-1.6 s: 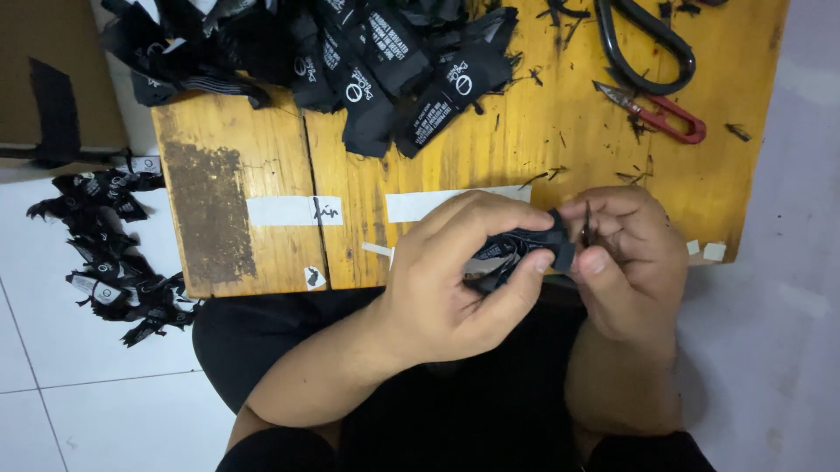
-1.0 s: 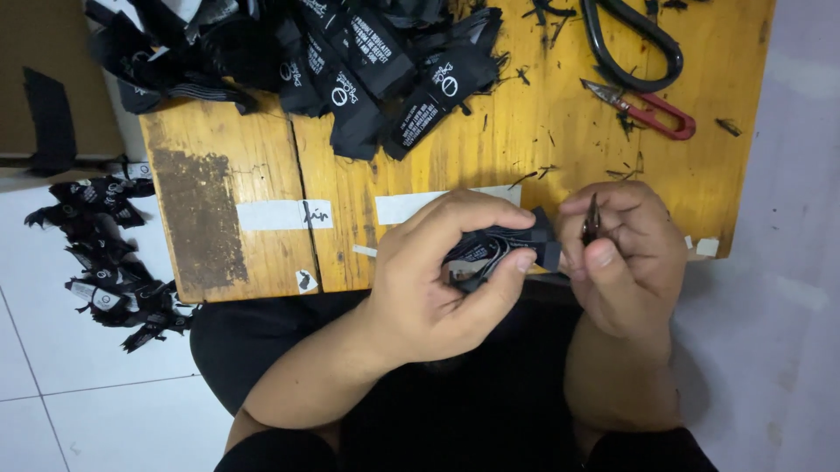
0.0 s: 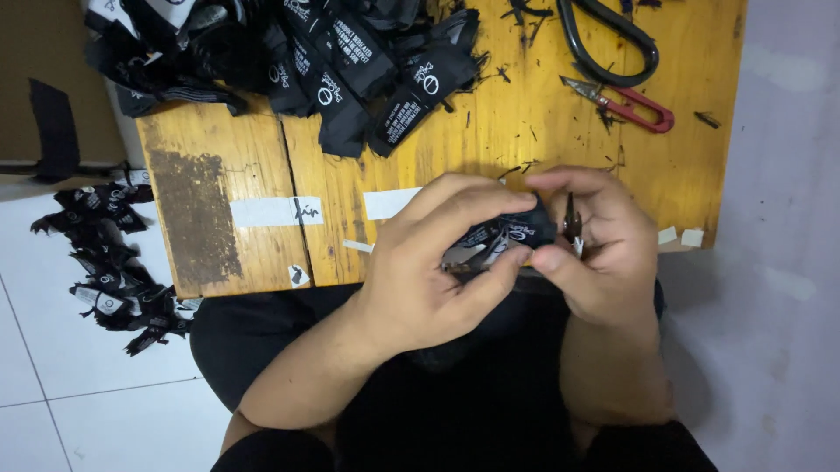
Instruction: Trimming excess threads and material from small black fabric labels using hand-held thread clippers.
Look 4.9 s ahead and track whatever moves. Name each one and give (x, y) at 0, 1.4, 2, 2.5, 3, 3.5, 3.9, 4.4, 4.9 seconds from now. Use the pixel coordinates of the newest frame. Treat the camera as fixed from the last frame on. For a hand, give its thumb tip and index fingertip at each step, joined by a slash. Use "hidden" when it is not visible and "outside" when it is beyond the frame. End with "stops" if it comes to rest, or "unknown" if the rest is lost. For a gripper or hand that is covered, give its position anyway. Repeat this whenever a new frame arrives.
bunch of black fabric labels: (501, 236) (479, 220) (497, 231) (509, 229) (494, 227) (496, 221) (500, 225) (497, 236) (502, 241)
dark metal thread clippers: (572, 224) (581, 232) stops
left hand: (518, 258)/(526, 201) (497, 233)/(499, 230) (512, 247)/(534, 211) (478, 259)/(540, 183) (500, 234)/(488, 214) (497, 231)/(494, 219) (497, 233)/(496, 222) (504, 242)/(503, 227) (517, 257)/(511, 234)
right hand: (536, 251)/(541, 177) (529, 246)/(537, 230) (534, 236)/(544, 227) (538, 234)/(551, 224) (540, 237)/(549, 226) (542, 237)/(550, 225) (545, 239)/(551, 226) (547, 240)/(552, 209) (549, 244)/(551, 200)

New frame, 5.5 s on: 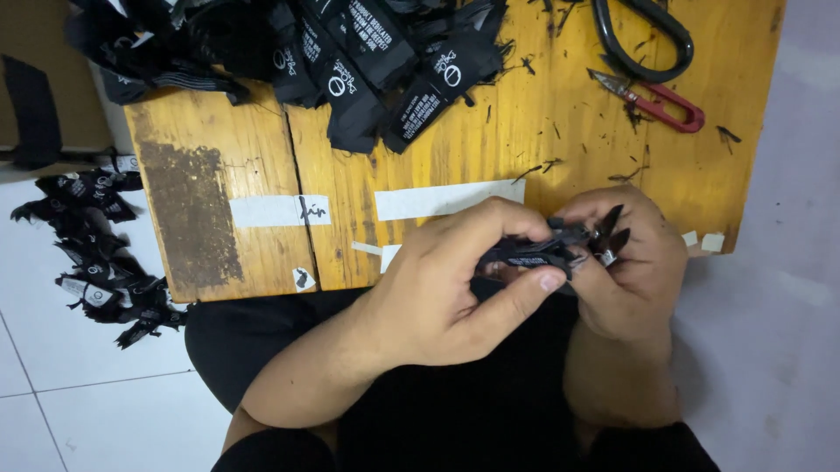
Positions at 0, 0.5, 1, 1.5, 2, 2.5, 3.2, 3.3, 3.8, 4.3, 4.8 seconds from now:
bunch of black fabric labels: (530, 249) (529, 251) (518, 242) (503, 228) (499, 223) (498, 225) (505, 235) stops
dark metal thread clippers: (606, 237) (610, 238) (610, 240) (612, 238) (565, 244) (564, 237) stops
left hand: (551, 276)/(543, 244) (548, 275)/(543, 239) (545, 255)/(539, 225) (523, 229)/(516, 221) (517, 224)/(522, 201) (513, 221)/(519, 203) (522, 234)/(530, 217) (524, 235)/(532, 218) (526, 234)/(531, 223) stops
right hand: (569, 253)/(576, 216) (581, 255)/(580, 219) (571, 249)/(577, 227) (643, 265)/(616, 207) (565, 257)/(571, 223) (562, 247)/(567, 218) (553, 247)/(562, 222) (552, 248)/(560, 222) (546, 252)/(564, 226) (544, 252)/(562, 227) (552, 246)/(563, 219)

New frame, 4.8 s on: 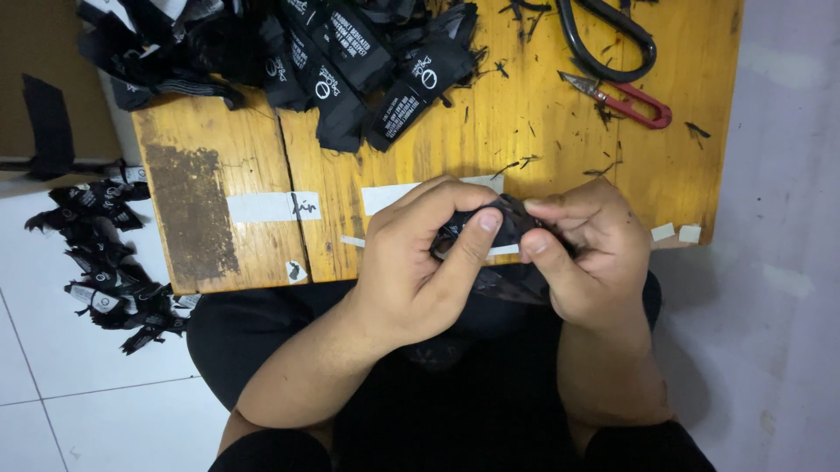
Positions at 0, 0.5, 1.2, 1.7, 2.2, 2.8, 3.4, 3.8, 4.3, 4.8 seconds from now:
left hand: (495, 222)/(500, 215) (496, 227)/(505, 214) (496, 227)/(506, 215) (503, 236)/(509, 222) (509, 242)/(516, 229) (509, 245)/(512, 234) (507, 244)/(511, 237) (504, 238)/(511, 232) (491, 220)/(496, 213) (495, 224)/(500, 210)
right hand: (531, 237)/(540, 212) (531, 240)/(541, 215) (526, 244)/(542, 222) (531, 246)/(543, 220) (536, 249)/(549, 218) (534, 253)/(551, 220) (537, 253)/(552, 219) (558, 241)/(568, 211) (546, 247)/(552, 224) (539, 245)/(543, 221)

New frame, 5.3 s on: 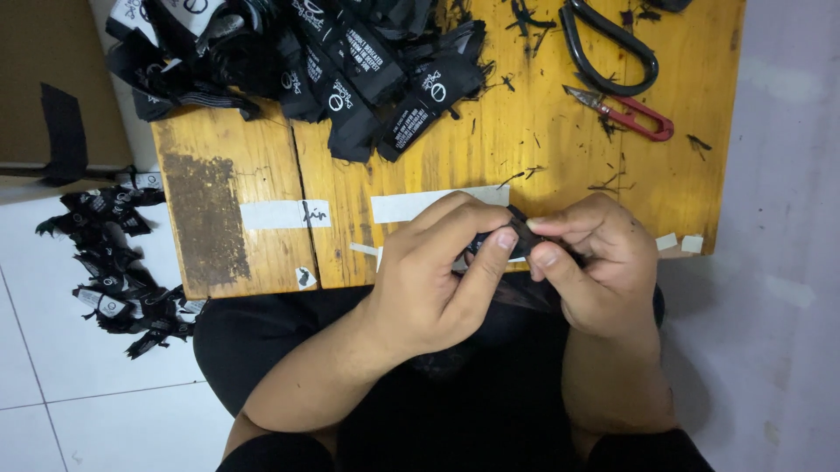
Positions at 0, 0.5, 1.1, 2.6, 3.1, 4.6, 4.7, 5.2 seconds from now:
right hand: (538, 250)/(544, 227) (536, 253)/(543, 231) (536, 254)/(542, 232) (537, 261)/(548, 231) (541, 264)/(551, 233) (557, 257)/(552, 236) (554, 256)/(549, 235) (548, 253)/(545, 233)

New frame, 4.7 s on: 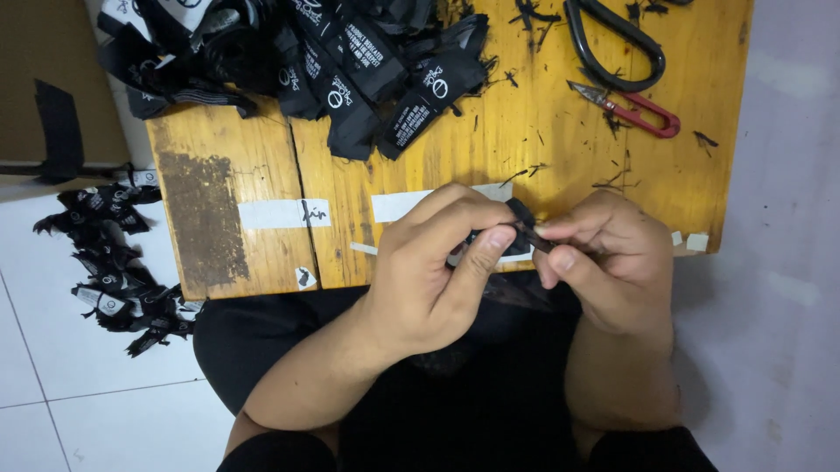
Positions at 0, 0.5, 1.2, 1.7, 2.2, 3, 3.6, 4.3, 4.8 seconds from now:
bunch of black fabric labels: (501, 233) (501, 239) (500, 238) (502, 237) (503, 237) (504, 238) (513, 236) (518, 244) (511, 240)
dark metal thread clippers: (545, 244) (543, 241) (541, 240) (540, 239) (541, 238) (544, 237) (588, 223) (619, 205) (589, 232)
left hand: (507, 235)/(515, 226) (511, 239)/(520, 234) (509, 237)/(518, 229) (508, 235)/(517, 231) (509, 236)/(517, 230) (511, 237)/(517, 234) (507, 248)/(521, 236) (523, 270)/(526, 253) (503, 268)/(517, 251)
right hand: (558, 254)/(553, 233) (552, 250)/(548, 230) (548, 249)/(547, 229) (546, 247)/(543, 227) (541, 247)/(543, 228) (548, 244)/(545, 219) (544, 247)/(553, 190) (587, 216)/(575, 207) (548, 238)/(548, 234)

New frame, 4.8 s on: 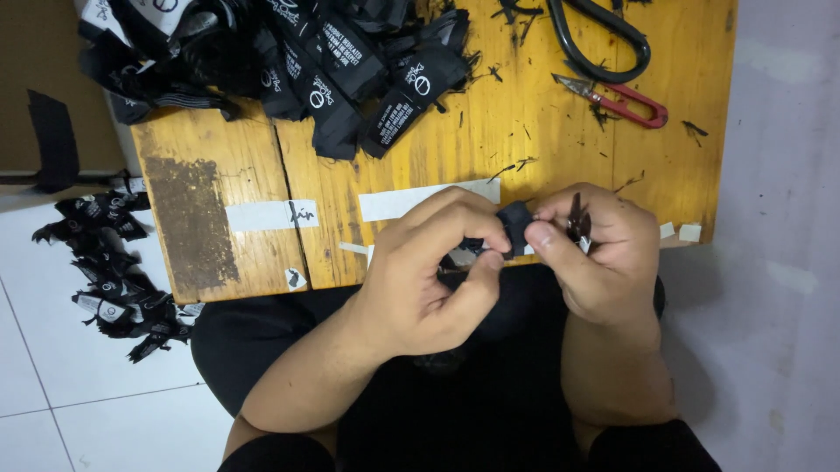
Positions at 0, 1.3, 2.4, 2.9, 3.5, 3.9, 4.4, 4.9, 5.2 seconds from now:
left hand: (489, 264)/(502, 247) (504, 270)/(498, 259) (504, 269)/(497, 255) (506, 271)/(499, 256) (507, 271)/(502, 258) (499, 271)/(497, 257) (499, 271)/(497, 257) (495, 267)/(503, 251) (495, 257)/(498, 231)

